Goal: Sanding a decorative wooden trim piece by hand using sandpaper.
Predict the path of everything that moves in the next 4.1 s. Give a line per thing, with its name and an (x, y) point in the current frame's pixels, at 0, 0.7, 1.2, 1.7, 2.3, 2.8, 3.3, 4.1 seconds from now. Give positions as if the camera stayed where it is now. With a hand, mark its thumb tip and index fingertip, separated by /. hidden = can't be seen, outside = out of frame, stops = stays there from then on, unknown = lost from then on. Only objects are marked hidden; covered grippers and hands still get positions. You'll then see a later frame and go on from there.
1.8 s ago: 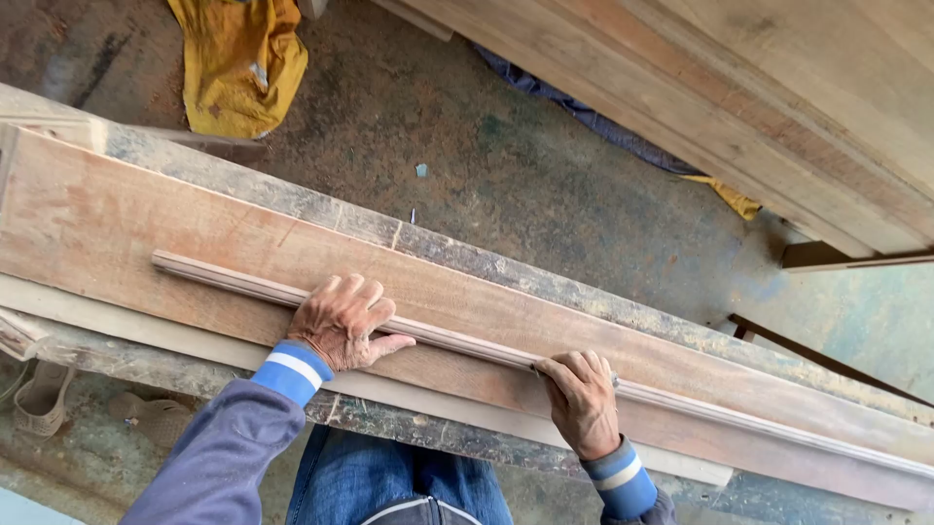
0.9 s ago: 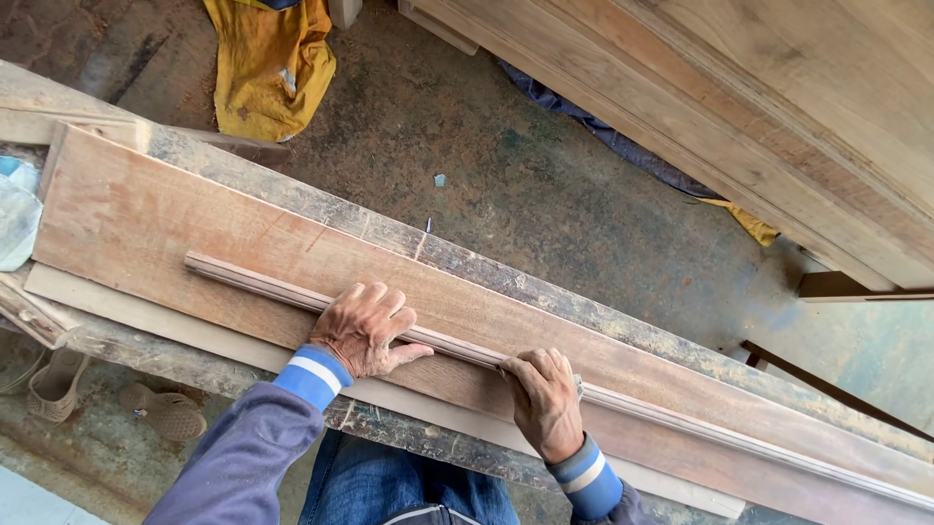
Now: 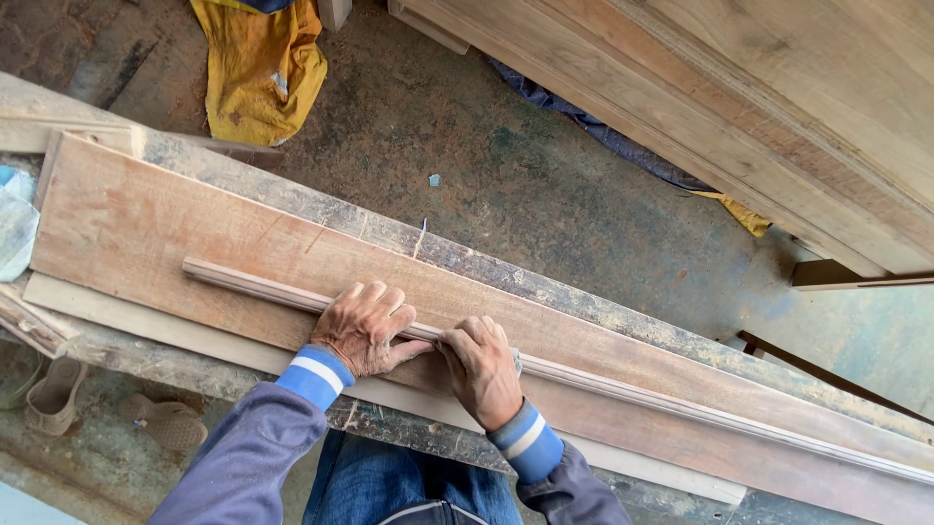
long grooved wooden trim strip: (555, 372) (557, 367) (556, 366) (557, 364) (559, 363) (578, 360) (587, 360) (579, 363)
folded gray sandpaper piece: (479, 350) (539, 361) (544, 366) (542, 358) (520, 349) (582, 348) (604, 357) (584, 361)
right hand: (444, 344)/(447, 340) (514, 358)/(515, 354) (528, 368)/(526, 365) (525, 357)/(524, 353) (497, 349)/(499, 344) (560, 348)/(564, 346) (578, 355)/(583, 354) (566, 362)/(567, 356)

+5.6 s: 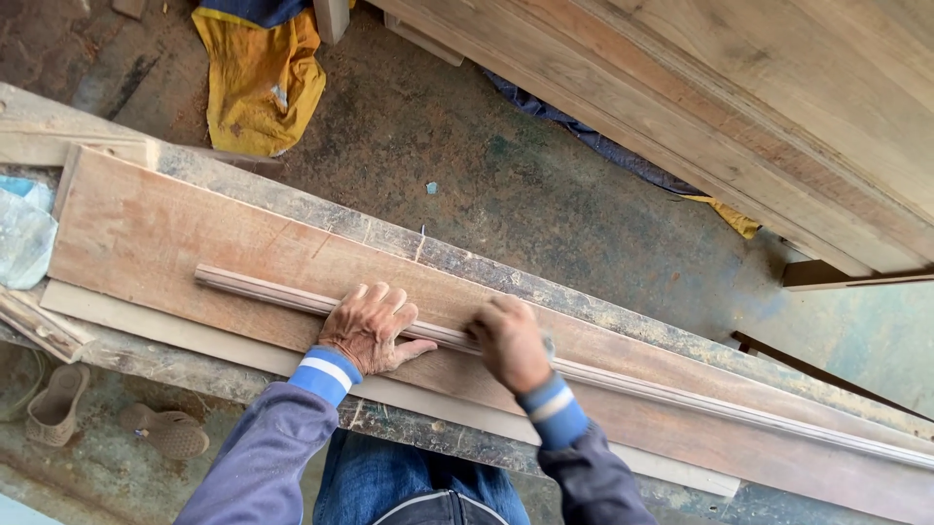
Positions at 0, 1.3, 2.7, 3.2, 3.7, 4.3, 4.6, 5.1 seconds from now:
long grooved wooden trim strip: (562, 369) (594, 374) hidden hidden (579, 382) (606, 378) (604, 379) (596, 377)
folded gray sandpaper piece: (508, 338) (627, 372) (774, 404) (759, 402) (652, 382) (656, 389) (561, 374) (580, 370)
left hand: (431, 347)/(405, 317) (487, 368)/(513, 340) unknown
right hand: (470, 325)/(476, 327) (607, 395)/(630, 378) (770, 415)/(761, 395) (759, 414)/(757, 395) (663, 409)/(669, 390) (660, 415)/(665, 393) (589, 396)/(588, 375) (612, 397)/(607, 375)

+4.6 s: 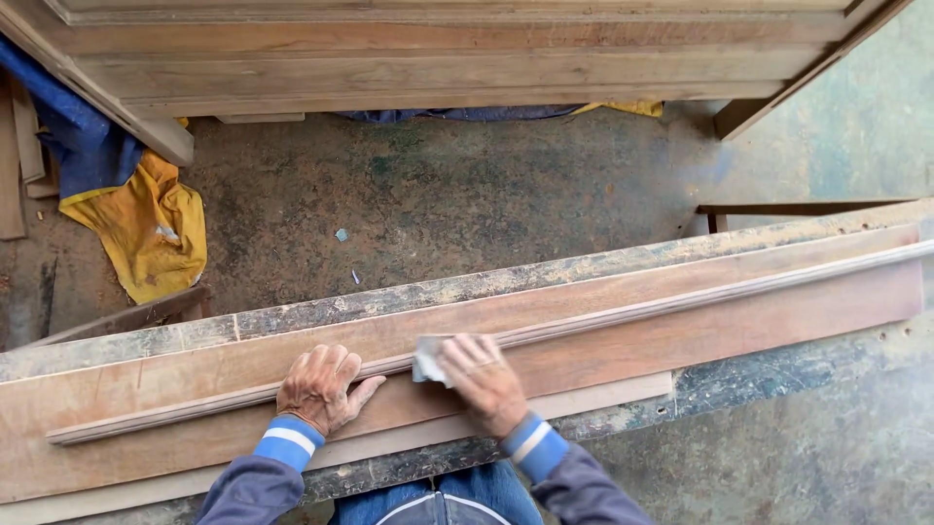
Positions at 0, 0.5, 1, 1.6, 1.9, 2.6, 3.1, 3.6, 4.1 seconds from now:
long grooved wooden trim strip: (493, 343) (482, 345) (477, 347) (465, 349) (465, 351) (437, 354) (428, 355) stops
folded gray sandpaper piece: (435, 359) (457, 346) (454, 349) (379, 365) (449, 365) (413, 367) (362, 370) (386, 362) (405, 360)
left hand: (381, 381)/(353, 367) (381, 384)/(349, 375) (382, 381)/(352, 370) (369, 386)/(352, 360) (367, 377)/(343, 354) (358, 380)/(338, 359) stops
right hand: (478, 368)/(458, 349) (502, 359)/(481, 340) (482, 367)/(459, 347) (410, 385)/(387, 361) (475, 380)/(452, 360) (439, 371)/(421, 360) (395, 380)/(366, 358) (400, 367)/(384, 356) (428, 376)/(400, 354)

